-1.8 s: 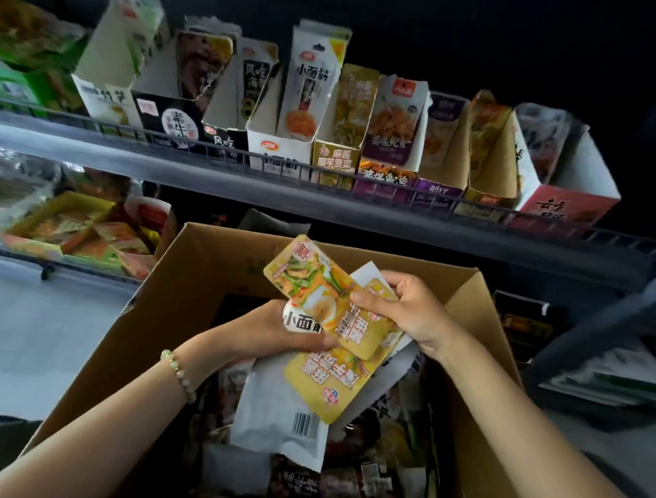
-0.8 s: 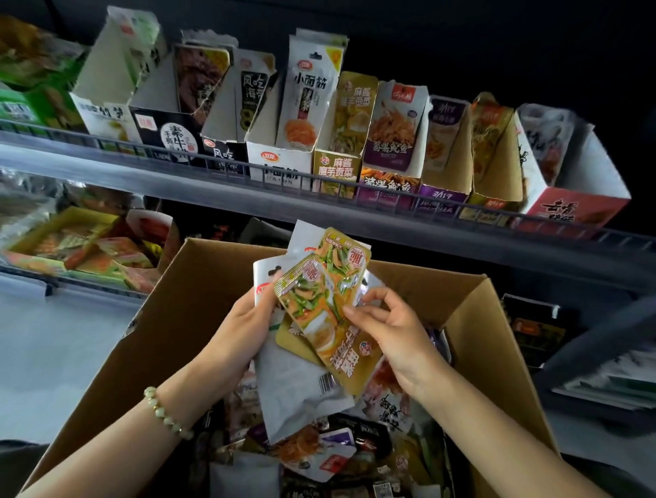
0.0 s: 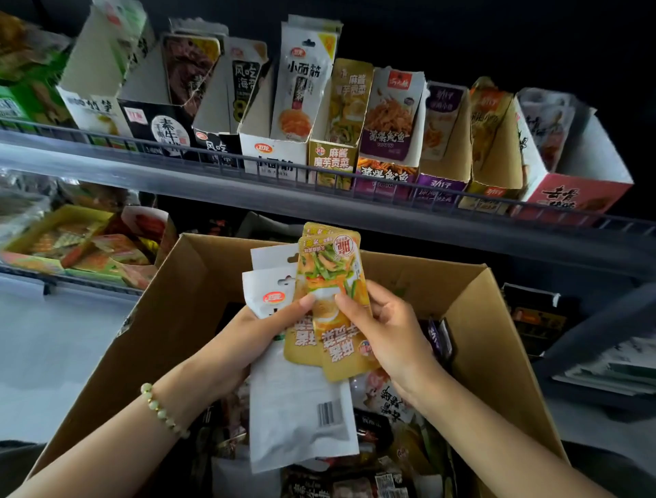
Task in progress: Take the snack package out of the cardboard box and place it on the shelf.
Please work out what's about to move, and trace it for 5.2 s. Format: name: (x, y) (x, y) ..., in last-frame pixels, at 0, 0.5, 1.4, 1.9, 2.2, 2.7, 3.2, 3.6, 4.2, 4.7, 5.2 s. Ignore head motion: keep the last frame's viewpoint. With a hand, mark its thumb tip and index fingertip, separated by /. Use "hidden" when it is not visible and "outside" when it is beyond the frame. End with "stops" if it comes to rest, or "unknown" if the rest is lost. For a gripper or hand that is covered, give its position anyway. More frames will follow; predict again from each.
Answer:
yellow konjac snack pouches: (330, 301) (329, 303) (337, 292) (377, 272) (331, 334) (315, 272) (331, 169) (389, 48) (342, 112) (341, 102) (332, 3)
white spicy gluten packets: (295, 370) (311, 381) (302, 368) (287, 338) (286, 349) (295, 326) (302, 226) (252, 129) (230, 102) (241, 119) (248, 112)
left hand: (312, 304)/(320, 297) (324, 314)/(330, 303) (297, 280)/(297, 320) (277, 268)/(281, 304) (296, 274)/(284, 316) (272, 253)/(287, 268) (286, 155)/(292, 162) (222, 56)/(235, 82) (199, 21)/(213, 53) (214, 42)/(224, 72) (219, 21)/(234, 56)
right hand: (338, 298)/(331, 283) (335, 295)/(340, 284) (346, 287)/(343, 275) (377, 268)/(375, 257) (321, 330)/(327, 300) (352, 298)/(336, 285) (348, 187)/(353, 176) (397, 56)/(406, 42) (338, 115)/(341, 75) (349, 101)/(344, 68) (280, 44)/(274, 49)

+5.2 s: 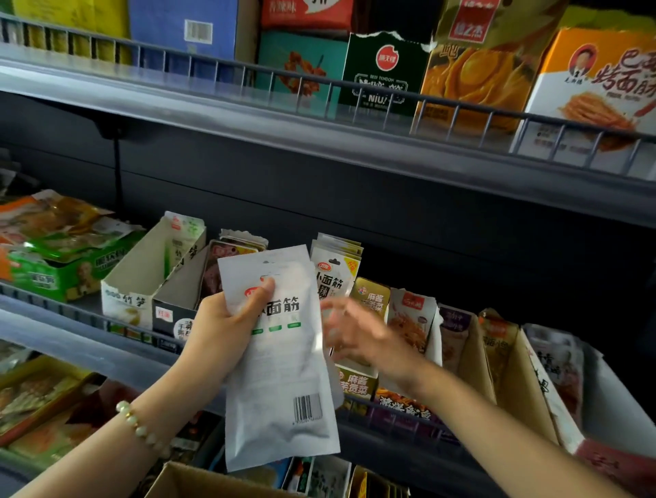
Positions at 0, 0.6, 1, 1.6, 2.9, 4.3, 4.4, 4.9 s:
white spicy gluten packets: (280, 356) (280, 329) (320, 356) (359, 266) (315, 305) stops
left hand: (272, 279)/(277, 303) (307, 350)/(314, 340) (327, 391)/(318, 344) (276, 316)/(277, 298) (288, 340)/(274, 334) outside outside outside
right hand: (324, 311)/(315, 303) (338, 327)/(290, 328) (322, 352)/(325, 310) (350, 270)/(361, 257) (324, 286)/(334, 249) outside outside outside

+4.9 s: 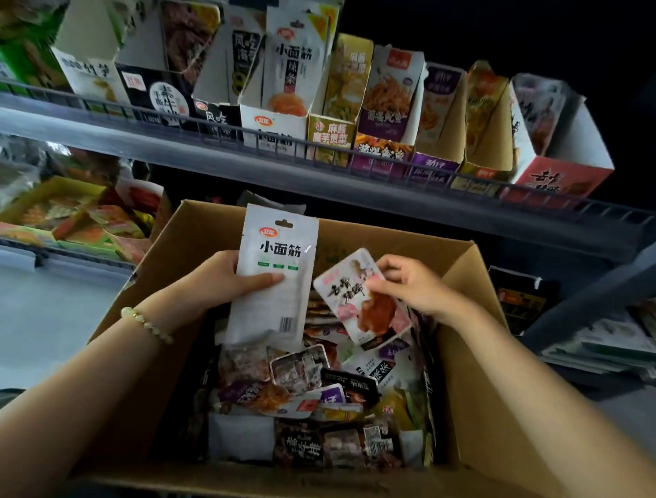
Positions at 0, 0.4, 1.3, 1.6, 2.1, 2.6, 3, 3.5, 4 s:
white spicy gluten packet: (272, 279) (303, 270) (378, 221) (465, 167) (468, 91) (450, 111) (449, 119) (444, 125) (443, 134)
pink pork trotter packet: (361, 298) (336, 286) (426, 231) (504, 186) (611, 92) (524, 134) (519, 134) (522, 130) (518, 128)
left hand: (283, 276)/(280, 271) (319, 224)/(326, 257) (410, 210)/(409, 204) (499, 160)/(489, 157) (491, 76)/(465, 89) (476, 100)/(450, 110) (476, 105)/(449, 119) (468, 114)/(448, 125) (468, 118)/(450, 131)
right hand: (364, 284)/(366, 280) (345, 266)/(331, 256) (464, 191)/(434, 196) (558, 158)/(540, 140) (645, 82)/outside (537, 138)/(551, 91) (522, 147)/(540, 81) (534, 126)/(550, 81) (523, 132)/(547, 65)

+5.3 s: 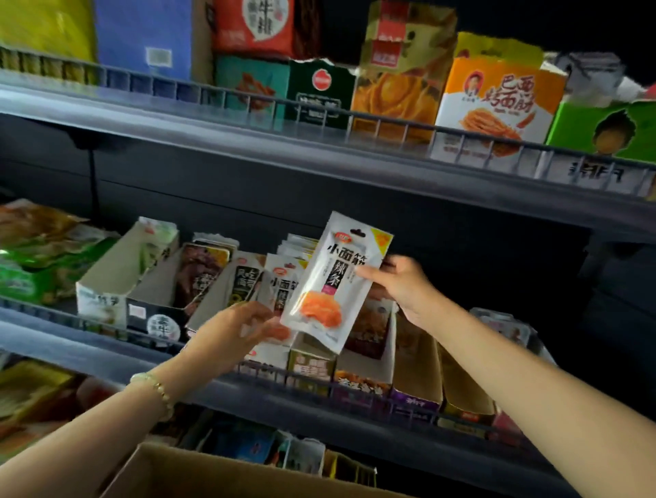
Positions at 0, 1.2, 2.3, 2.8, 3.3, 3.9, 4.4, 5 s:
white spicy gluten packet: (336, 280) (281, 298) stops
left hand: (281, 320)/(275, 323) (235, 460)/(238, 429) outside outside outside outside outside outside
right hand: (354, 272)/(360, 263) (291, 415)/(283, 374) outside outside outside outside outside outside

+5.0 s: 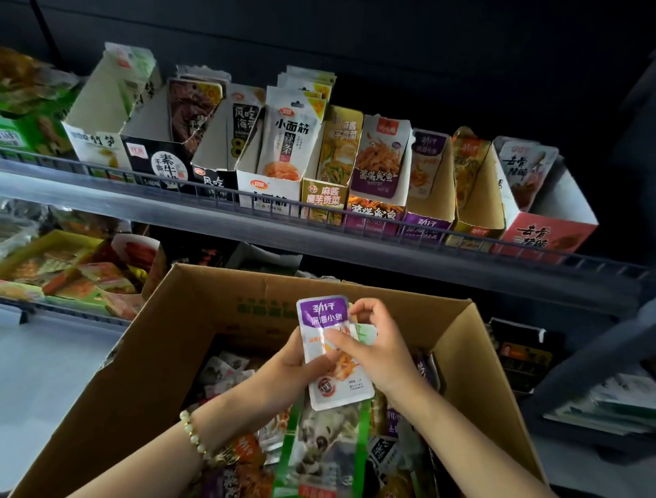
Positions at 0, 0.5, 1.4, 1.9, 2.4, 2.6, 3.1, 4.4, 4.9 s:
purple and white fish snack packet: (334, 351) (360, 316) (466, 159) (444, 157) (427, 164) stops
green panda bamboo shoot packet: (328, 431) (285, 396) (381, 240) (353, 187) (349, 187) (348, 192) (364, 209) (204, 180) (145, 91)
gold fish snack packet: (379, 413) (350, 385) (447, 232) (404, 176) (401, 177) (401, 182) (406, 179) (146, 238) (52, 180)
yellow konjac snack pouches: (322, 300) (297, 293) (393, 140) hidden hidden hidden (330, 128) (129, 173) outside
left hand: (336, 353)/(337, 326) (324, 331)/(314, 313) (426, 174)/(403, 184) (395, 126)/(351, 141) (387, 129)/(356, 139) (383, 136)/(360, 145) (369, 146)/(360, 159) (176, 188)/(171, 179) outside/(16, 171)
right hand: (324, 332)/(345, 313) (363, 302)/(382, 276) (499, 141)/(497, 126) (456, 134)/(457, 124) (429, 142)/(429, 136) (434, 136)/(432, 127) (380, 193)/(397, 169) (189, 165)/(192, 157) (137, 75)/(148, 72)

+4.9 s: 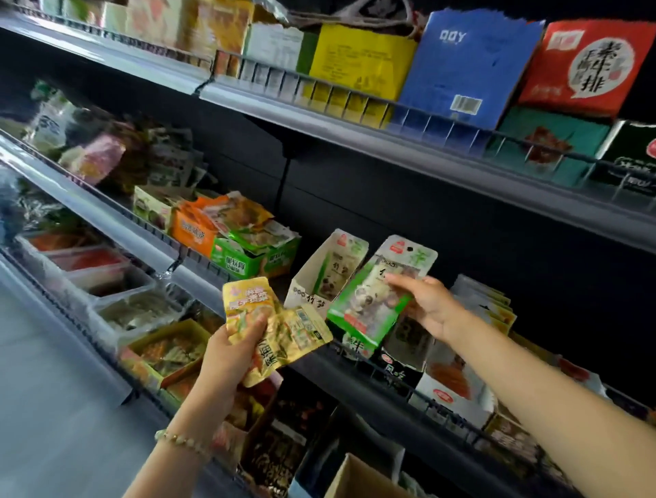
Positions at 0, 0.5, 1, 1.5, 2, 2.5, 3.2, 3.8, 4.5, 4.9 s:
green panda bamboo shoot packet: (382, 291) (341, 256) (337, 267) (341, 259) (341, 259) (341, 259) (341, 259) (341, 259) (341, 259) hidden
gold fish snack packet: (290, 341) (290, 319) (292, 319) (330, 326) (497, 429) outside outside outside outside outside
yellow konjac snack pouches: (251, 316) (253, 298) (255, 296) (292, 296) (378, 415) outside outside outside (646, 472) (632, 450)
left hand: (267, 314)/(268, 323) (266, 297)/(267, 299) (267, 296)/(270, 299) (306, 298)/(307, 301) (374, 392)/(378, 402) outside outside outside outside/(644, 467) outside/(634, 447)
right hand: (381, 278)/(384, 274) (348, 239)/(353, 232) (353, 245)/(355, 237) (356, 290)/(357, 292) (511, 450)/(502, 408) outside outside outside outside outside

